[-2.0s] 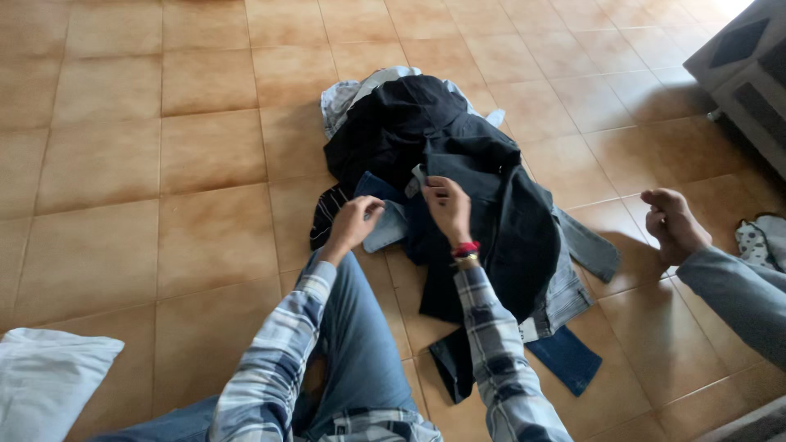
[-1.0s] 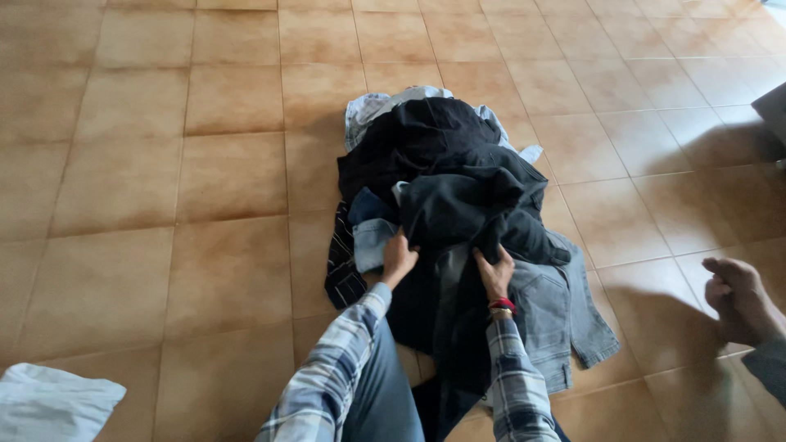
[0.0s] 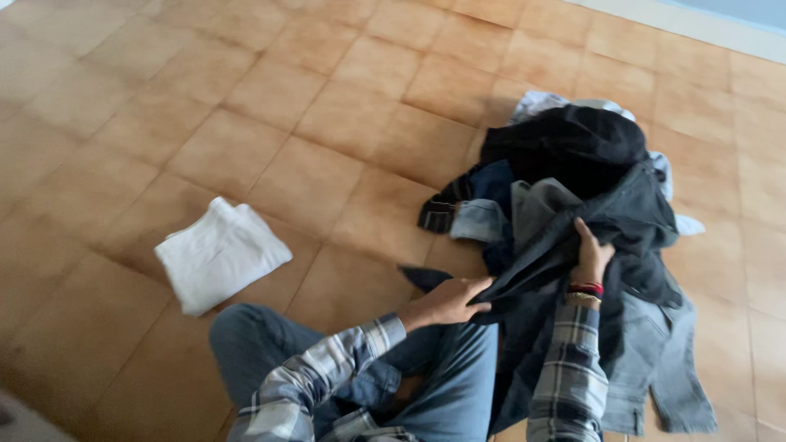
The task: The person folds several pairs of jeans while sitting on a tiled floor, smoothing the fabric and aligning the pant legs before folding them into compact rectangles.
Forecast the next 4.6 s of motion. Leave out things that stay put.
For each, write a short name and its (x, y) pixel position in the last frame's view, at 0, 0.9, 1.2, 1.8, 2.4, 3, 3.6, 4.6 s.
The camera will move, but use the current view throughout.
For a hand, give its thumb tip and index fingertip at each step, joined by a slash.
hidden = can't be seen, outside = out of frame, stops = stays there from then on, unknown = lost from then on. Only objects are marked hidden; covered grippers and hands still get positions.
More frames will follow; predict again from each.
black ripped jeans: (571, 252) (304, 166) (313, 185) (364, 200) (289, 215) (305, 232) (313, 225) (319, 209)
folded white jeans: (221, 254) (230, 248) (182, 309) (147, 319) stops
left hand: (486, 309)/(493, 281) (206, 280)/(202, 293) (147, 350)/(136, 371) (293, 243)/(286, 229) (194, 178)/(148, 181) (264, 264)/(247, 234) (267, 269)/(246, 234) (291, 257)/(272, 228)
right hand: (580, 220)/(593, 225) (337, 143)/(338, 133) (324, 154)/(326, 145) (332, 146)/(329, 147) (386, 130)/(390, 132) (405, 210)/(403, 203) (424, 245)/(419, 225) (425, 241)/(421, 215)

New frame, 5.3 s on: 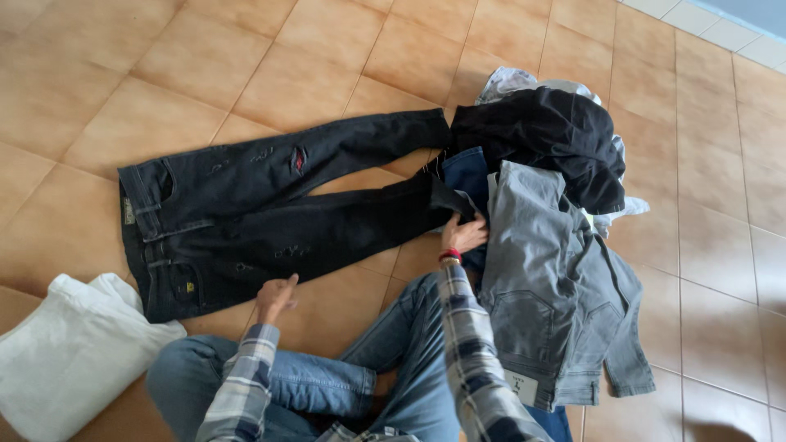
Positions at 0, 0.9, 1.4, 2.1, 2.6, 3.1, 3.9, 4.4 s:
black ripped jeans: (282, 206) (289, 198) (262, 215) (269, 191) (285, 179) (289, 191) (304, 189) (298, 194)
left hand: (296, 275)/(295, 288) (222, 254)/(221, 269) (142, 285)/(127, 287) (156, 181)/(118, 198) (258, 220)/(236, 210) (275, 239)/(274, 219) (271, 185)/(268, 168) (264, 164)/(259, 163)
right hand: (456, 211)/(477, 212) (447, 201)/(457, 203) (436, 208)/(446, 220) (439, 125)/(441, 142) (384, 166)/(388, 172) (400, 181)/(419, 167) (420, 136)/(432, 131) (431, 156)/(439, 157)

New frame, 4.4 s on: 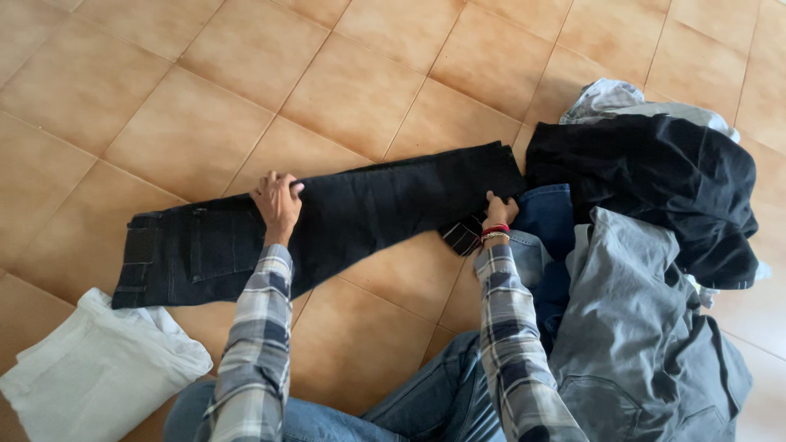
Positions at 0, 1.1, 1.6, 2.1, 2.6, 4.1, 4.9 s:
black ripped jeans: (332, 221) (342, 246) (321, 255) (310, 254) (329, 257) (313, 264) (336, 272)
left hand: (298, 185)/(293, 184) (402, 269)/(401, 241) (378, 219)/(389, 216) (403, 227)/(387, 213) (428, 255)/(426, 227) (370, 257)/(361, 244) (415, 273)/(403, 242)
right hand: (488, 189)/(497, 189) (517, 207)/(529, 205) (442, 242)/(428, 221) (432, 252)/(440, 226) (475, 220)/(494, 215) (395, 264)/(402, 239) (427, 263)/(433, 249)

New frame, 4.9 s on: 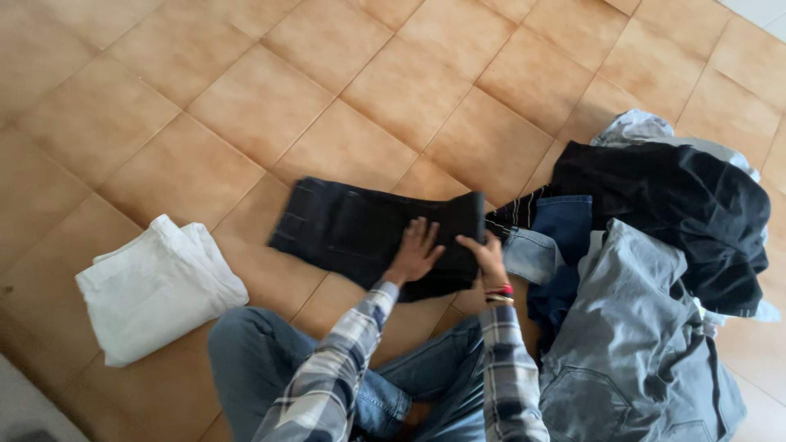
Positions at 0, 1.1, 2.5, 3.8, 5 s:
black ripped jeans: (375, 237) (372, 226) (389, 244) (381, 248) (302, 217)
left hand: (444, 249)/(436, 222) (351, 206)/(326, 192) (376, 238)/(360, 214) (349, 215)/(330, 207) (280, 201)/(268, 187)
right hand: (457, 238)/(462, 230) (379, 238)/(390, 213) (423, 232)/(446, 215) (406, 237)/(429, 225) (352, 204)/(356, 201)

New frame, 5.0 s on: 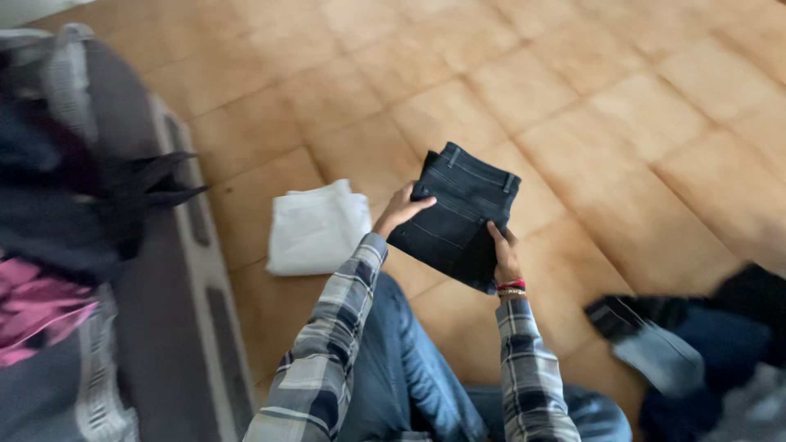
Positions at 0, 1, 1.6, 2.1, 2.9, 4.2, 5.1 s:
black ripped jeans: (454, 217) (335, 158) (306, 164) (311, 218) stops
gray jeans: (755, 417) (755, 417) (755, 417) (755, 417) (755, 417) outside (646, 379)
left hand: (432, 201)/(424, 188) (297, 155)/(292, 140) (262, 162)/(263, 156) (275, 221)/(248, 216) (535, 267)/(536, 264) outside/(670, 394) (500, 221)/(498, 215)
right hand: (491, 224)/(492, 224) (374, 158)/(377, 150) (343, 163)/(348, 156) (335, 215)/(347, 200) (578, 288)/(577, 280) outside (708, 408)/(714, 399)

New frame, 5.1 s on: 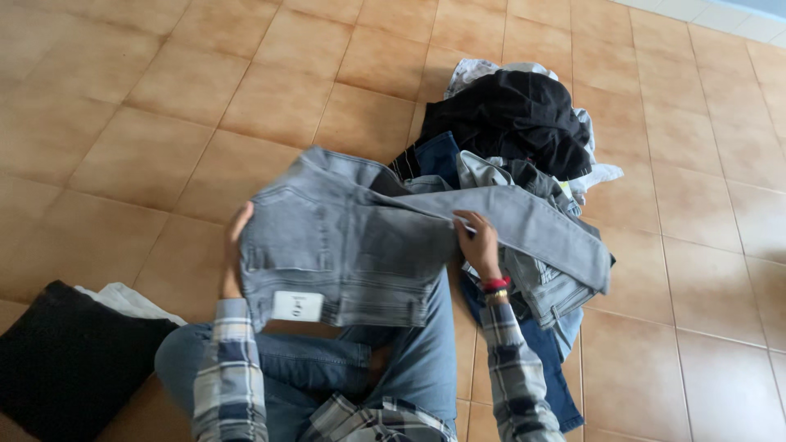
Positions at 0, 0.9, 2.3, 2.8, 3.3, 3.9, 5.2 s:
gray jeans: (368, 239) (342, 208) (256, 150) (254, 155) (250, 154) (237, 223) (266, 223)
left hand: (252, 205)/(253, 201) (365, 267)/(343, 240) (236, 194)/(228, 187) (229, 229)/(216, 198) (192, 216)/(192, 199) (157, 278)/(158, 268) (308, 163)/(313, 160)
right hand: (456, 220)/(455, 211) (465, 212)/(460, 221) (359, 180)/(368, 157) (386, 213)/(375, 187) (397, 181)/(389, 163) (409, 218)/(397, 211) (359, 162)/(343, 167)

